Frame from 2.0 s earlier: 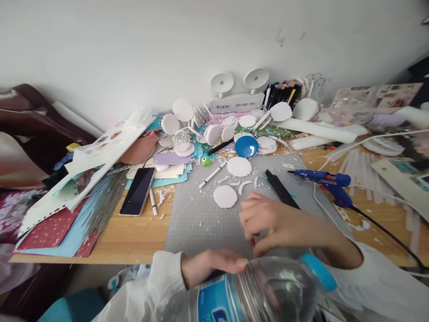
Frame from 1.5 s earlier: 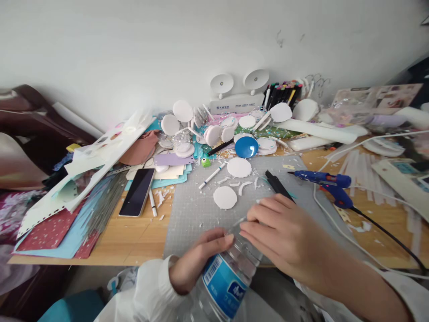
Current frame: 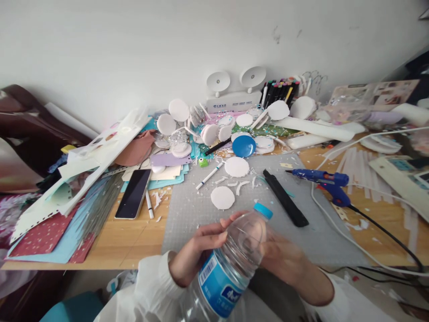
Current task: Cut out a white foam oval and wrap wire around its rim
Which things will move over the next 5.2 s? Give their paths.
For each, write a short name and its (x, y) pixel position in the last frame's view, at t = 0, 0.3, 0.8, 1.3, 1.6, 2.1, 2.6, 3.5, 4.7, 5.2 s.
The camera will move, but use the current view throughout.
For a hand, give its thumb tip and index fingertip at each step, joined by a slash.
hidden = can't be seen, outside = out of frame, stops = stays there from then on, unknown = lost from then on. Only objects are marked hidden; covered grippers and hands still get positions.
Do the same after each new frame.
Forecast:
clear plastic water bottle with blue label: (226, 276) (223, 267) (223, 268) (226, 276) (223, 274) (221, 273) (227, 275) (224, 288) hidden hidden
thin silver wire: (243, 250) (237, 239) (239, 239) (241, 258) (239, 250) (239, 248) (241, 247) (255, 258) (285, 242) (274, 236)
left hand: (229, 236)/(244, 221) (227, 226)/(237, 225) (227, 227)/(242, 218) (230, 240)/(236, 237) (236, 245)/(233, 238) (227, 236)/(232, 234) (228, 235)/(232, 250) (235, 303)/(246, 263) unknown
right hand: (261, 246)/(236, 219) (251, 229)/(234, 212) (255, 234)/(235, 215) (268, 230)/(239, 219) (250, 241)/(239, 218) (256, 255)/(234, 219) (258, 250)/(239, 219) (248, 220)/(252, 230) (321, 214)/(339, 232) (326, 212)/(341, 230)

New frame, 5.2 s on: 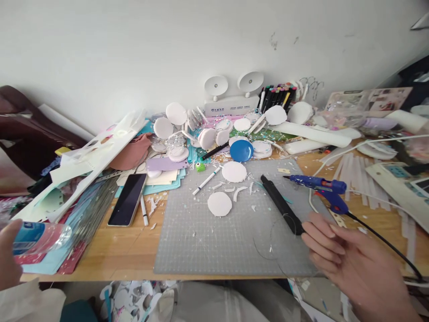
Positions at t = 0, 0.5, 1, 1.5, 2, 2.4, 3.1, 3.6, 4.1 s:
thin silver wire: (271, 246) (253, 226) (236, 194) (219, 203) (220, 209) (241, 204) (247, 194) (243, 200) (239, 213)
right hand: (324, 222)/(340, 242) (296, 210)/(304, 221) (257, 188)/(257, 171) (225, 215)/(220, 185) (226, 228)/(219, 194) (231, 225)/(234, 184) (255, 203)/(234, 181) (246, 221)/(232, 182) (234, 237)/(229, 192)

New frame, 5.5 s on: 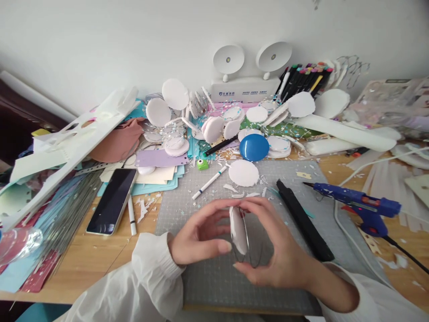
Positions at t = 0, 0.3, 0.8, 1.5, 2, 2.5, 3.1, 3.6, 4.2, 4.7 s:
thin silver wire: (247, 240) (246, 239) (245, 240) (249, 241) (245, 234) (242, 232) (245, 233) (245, 235) stops
white foam oval: (238, 230) (233, 230) (231, 228) (229, 226) (231, 228) stops
left hand: (232, 254)/(241, 203) (230, 252)/(233, 204) (228, 254)/(228, 200) (228, 245)/(231, 197) (228, 245)/(234, 204) (227, 240)/(236, 202) (230, 246)/(236, 206) (229, 246)/(233, 206) stops
right hand: (238, 256)/(239, 205) (235, 257)/(236, 206) (239, 259)/(242, 204) (243, 263)/(246, 207) (240, 252)/(246, 206) (238, 248)/(242, 203) (238, 249)/(244, 205) stops

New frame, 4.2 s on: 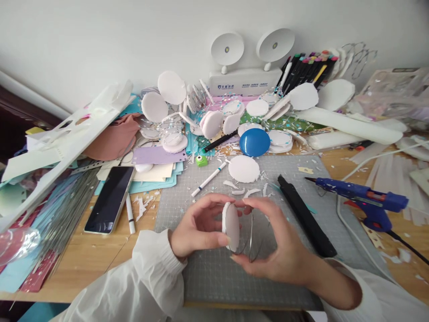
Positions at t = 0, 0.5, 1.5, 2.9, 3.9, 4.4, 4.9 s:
thin silver wire: (246, 233) (246, 236) (246, 231) (239, 223) (271, 218) (253, 241) (242, 242)
white foam oval: (231, 226) (229, 228) (230, 228) (230, 221) (213, 226) (228, 227) (227, 229)
left hand: (228, 247)/(234, 202) (228, 245)/(232, 205) (228, 246)/(235, 203) (227, 225)/(236, 197) (217, 207)/(217, 209) (220, 223)/(233, 206) (220, 222)/(235, 206)
right hand: (238, 251)/(245, 203) (237, 250)/(245, 204) (237, 246)/(245, 204) (236, 238)/(245, 197) (290, 242)/(251, 190) (246, 264)/(242, 208) (240, 254)/(234, 212)

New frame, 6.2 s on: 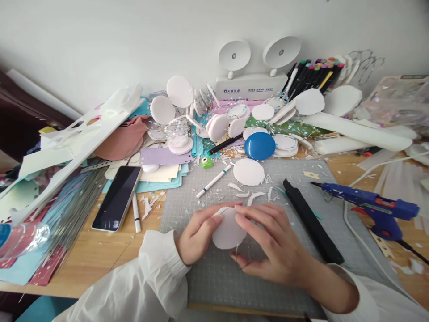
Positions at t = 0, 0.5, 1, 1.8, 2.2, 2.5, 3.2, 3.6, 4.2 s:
thin silver wire: (237, 246) (237, 248) (234, 248) (230, 250) (234, 244) (229, 235) (242, 240) (241, 243) (245, 246)
white foam oval: (229, 228) (230, 229) (231, 232) (229, 233) (225, 221) (220, 210) (228, 222) (230, 228) (233, 233)
left hand: (222, 213)/(241, 206) (227, 218)/(243, 204) (223, 213)/(243, 205) (226, 210)/(245, 211) (221, 203)/(235, 200) (211, 195)/(223, 190) (222, 202)/(238, 200) (226, 206)/(241, 209) (231, 210)/(246, 214)
right hand: (239, 247)/(235, 222) (238, 246)/(236, 225) (238, 244)/(233, 224) (237, 248)/(226, 225) (244, 243)/(251, 208) (247, 232)/(242, 220) (252, 221)/(254, 233) (250, 224)/(249, 232) (251, 225)/(254, 238)

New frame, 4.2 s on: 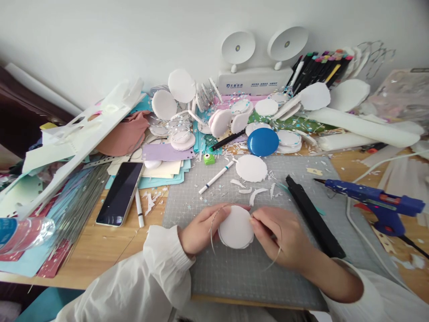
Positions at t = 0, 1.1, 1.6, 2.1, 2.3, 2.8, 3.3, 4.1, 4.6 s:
thin silver wire: (248, 240) hidden hidden (264, 143) stops
white foam oval: (236, 227) (223, 209) (226, 225) (237, 222) (236, 219) (242, 222) (242, 227) stops
blue hot glue gun: (383, 200) (383, 200) (373, 199) (418, 191) (344, 191) (321, 221) (319, 221) (319, 227) (318, 227)
left hand: (233, 205)/(248, 209) (211, 198)/(231, 185) (213, 204)/(241, 199) (230, 227)/(235, 197) (226, 220)/(233, 193) (230, 233)/(242, 196) (234, 241)/(243, 200) (233, 243)/(243, 200) (233, 238)/(244, 201)
right hand: (253, 220)/(257, 233) (391, 241)/(401, 233) (364, 210)/(386, 222) (341, 198)/(377, 207) (299, 200)/(321, 207) (281, 215)/(298, 221) (284, 214)/(298, 222) (283, 215)/(301, 220) (285, 215)/(302, 219)

